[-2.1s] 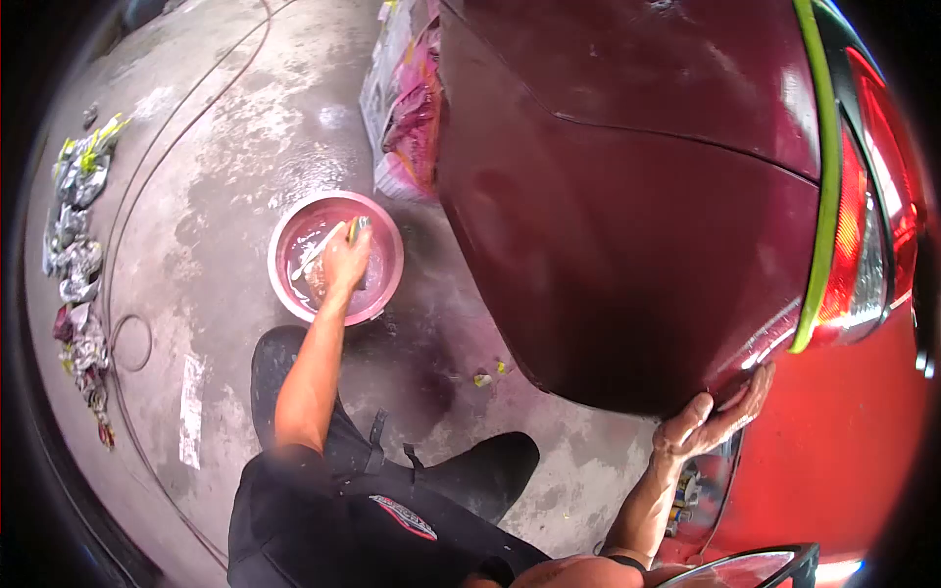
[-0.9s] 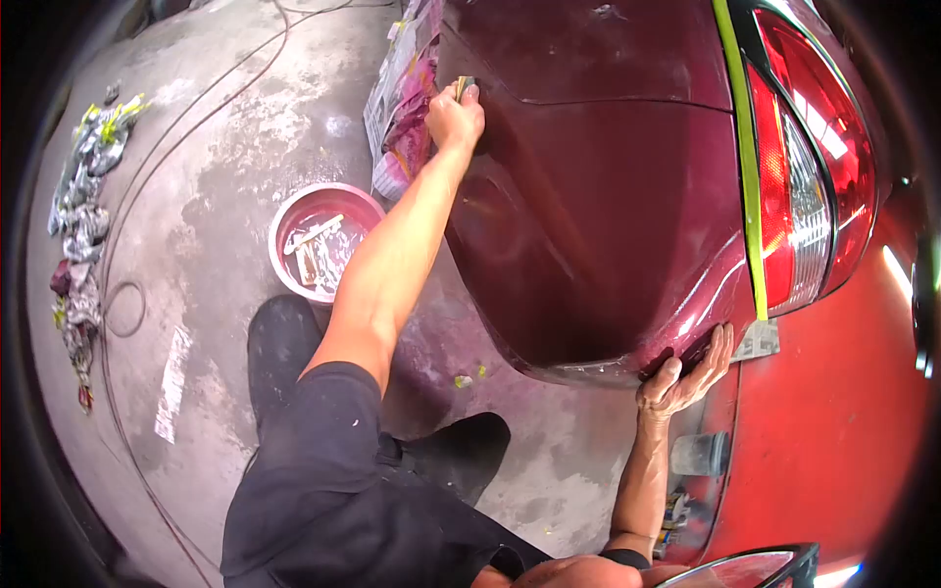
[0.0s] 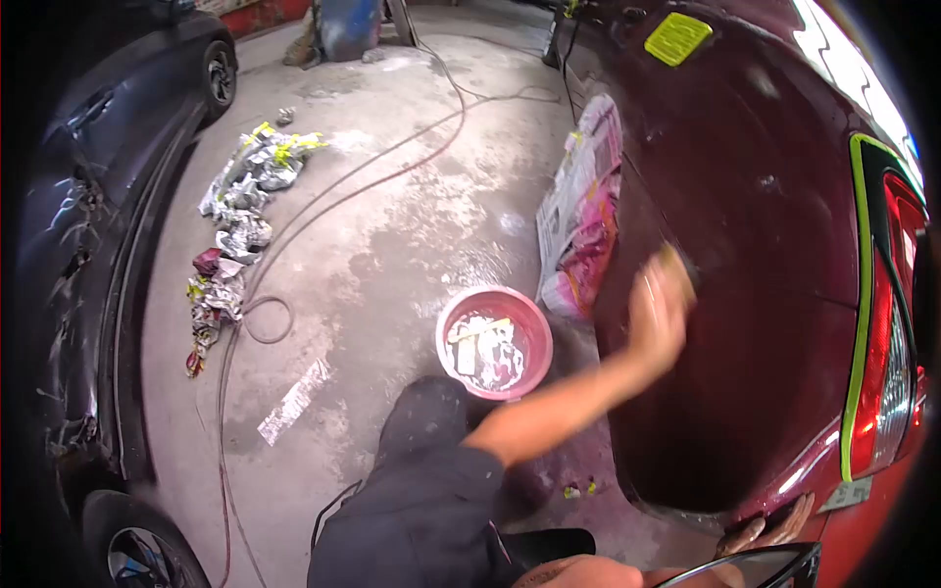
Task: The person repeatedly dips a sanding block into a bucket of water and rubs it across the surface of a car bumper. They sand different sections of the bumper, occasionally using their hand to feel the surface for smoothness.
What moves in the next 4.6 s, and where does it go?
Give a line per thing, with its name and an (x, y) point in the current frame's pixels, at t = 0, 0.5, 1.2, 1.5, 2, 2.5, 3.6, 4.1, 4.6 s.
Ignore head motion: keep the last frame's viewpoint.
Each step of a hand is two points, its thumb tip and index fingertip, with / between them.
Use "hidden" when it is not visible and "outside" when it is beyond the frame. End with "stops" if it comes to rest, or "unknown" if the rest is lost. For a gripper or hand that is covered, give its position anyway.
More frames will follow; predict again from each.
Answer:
sanding block with yellow sandpaper: (676, 272) (708, 345) (659, 201) (677, 274) (681, 284) (652, 221) (639, 208) (701, 315) (782, 304)
left hand: (677, 289)/(676, 264) (698, 328)/(698, 296) (669, 216)/(668, 205) (674, 286)/(677, 267) (670, 292)/(684, 264) (659, 242)/(663, 221) (656, 225)/(651, 209) (693, 314)/(701, 282) (758, 320)/(788, 300)

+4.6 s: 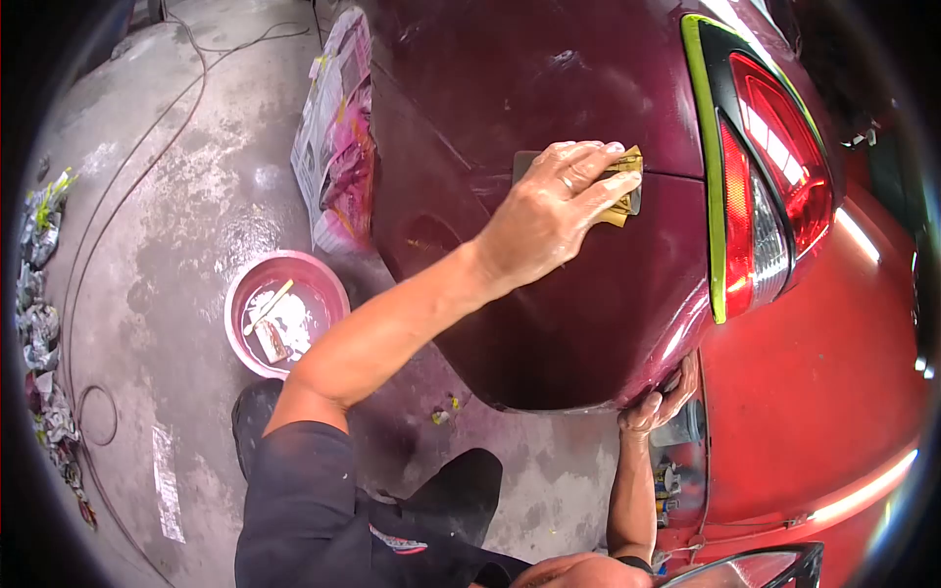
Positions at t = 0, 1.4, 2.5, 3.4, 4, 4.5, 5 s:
sanding block with yellow sandpaper: (606, 184) (669, 192) (565, 171) (610, 271) (541, 278) (532, 251) (598, 388)
left hand: (576, 205)/(615, 179) (635, 209)/(676, 186) (588, 235)/(594, 205) (608, 318)/(621, 283) (541, 300)/(544, 265) (541, 273)/(537, 236) (585, 395)/(610, 382)

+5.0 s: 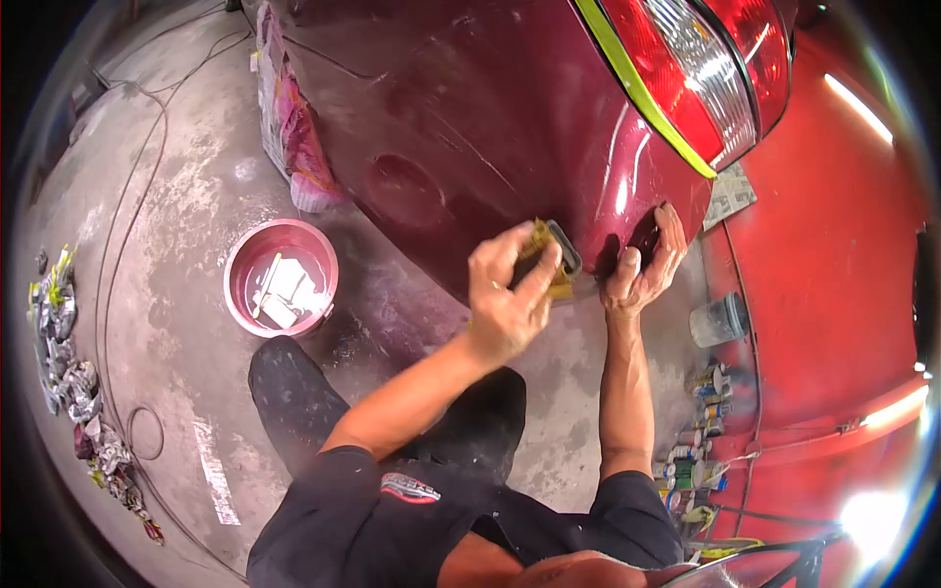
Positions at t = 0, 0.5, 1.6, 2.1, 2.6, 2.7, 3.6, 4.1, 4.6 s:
sanding block with yellow sandpaper: (550, 257) (508, 113) (388, 102) (385, 88) (540, 182) (439, 45) (558, 163) (416, 117) (372, 97)
left hand: (542, 269)/(556, 245) (509, 130)/(500, 86) (407, 124)/(392, 95) (419, 108)/(402, 83) (517, 187)/(521, 139) (468, 85)/(453, 43) (538, 153)/(543, 111) (422, 143)/(406, 103) (370, 118)/(363, 86)

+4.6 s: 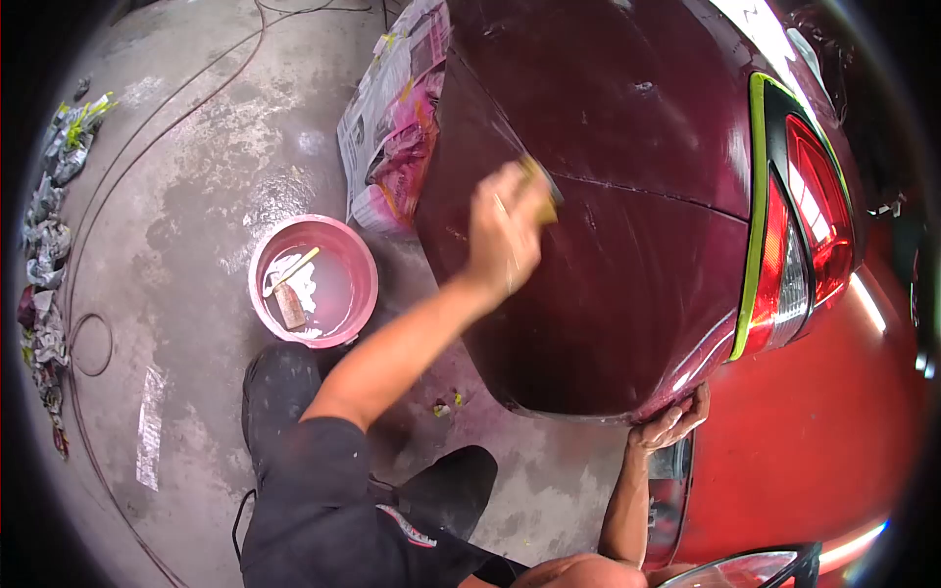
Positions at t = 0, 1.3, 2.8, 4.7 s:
sanding block with yellow sandpaper: (540, 188) (480, 134) (461, 96) (510, 171)
left hand: (525, 204)/(539, 174) (492, 144)/(483, 125) (475, 106)/(460, 90) (511, 176)/(498, 162)

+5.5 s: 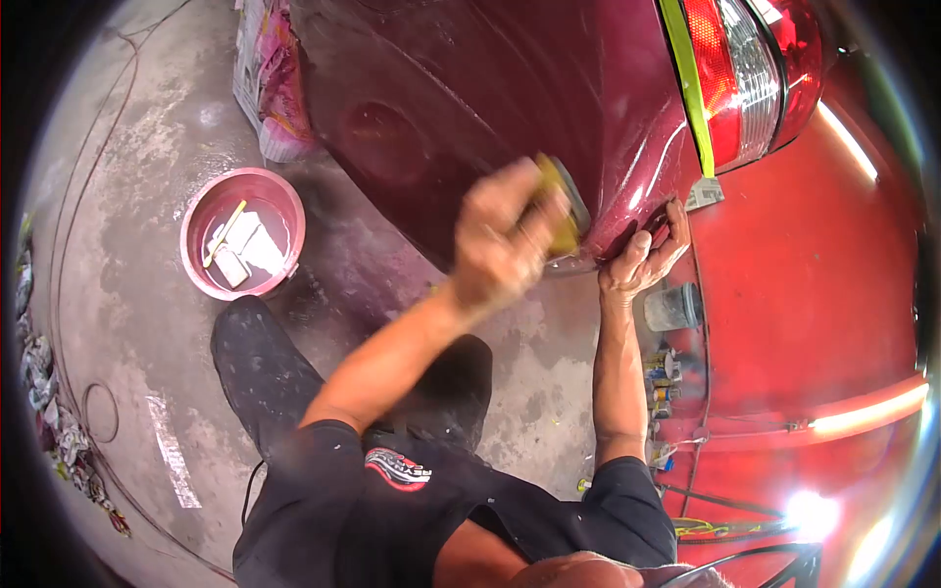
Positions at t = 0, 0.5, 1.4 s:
sanding block with yellow sandpaper: (559, 206) (375, 42) (334, 33)
left hand: (523, 187)/(533, 159) (401, 53)/(380, 37) (362, 45)/(351, 29)

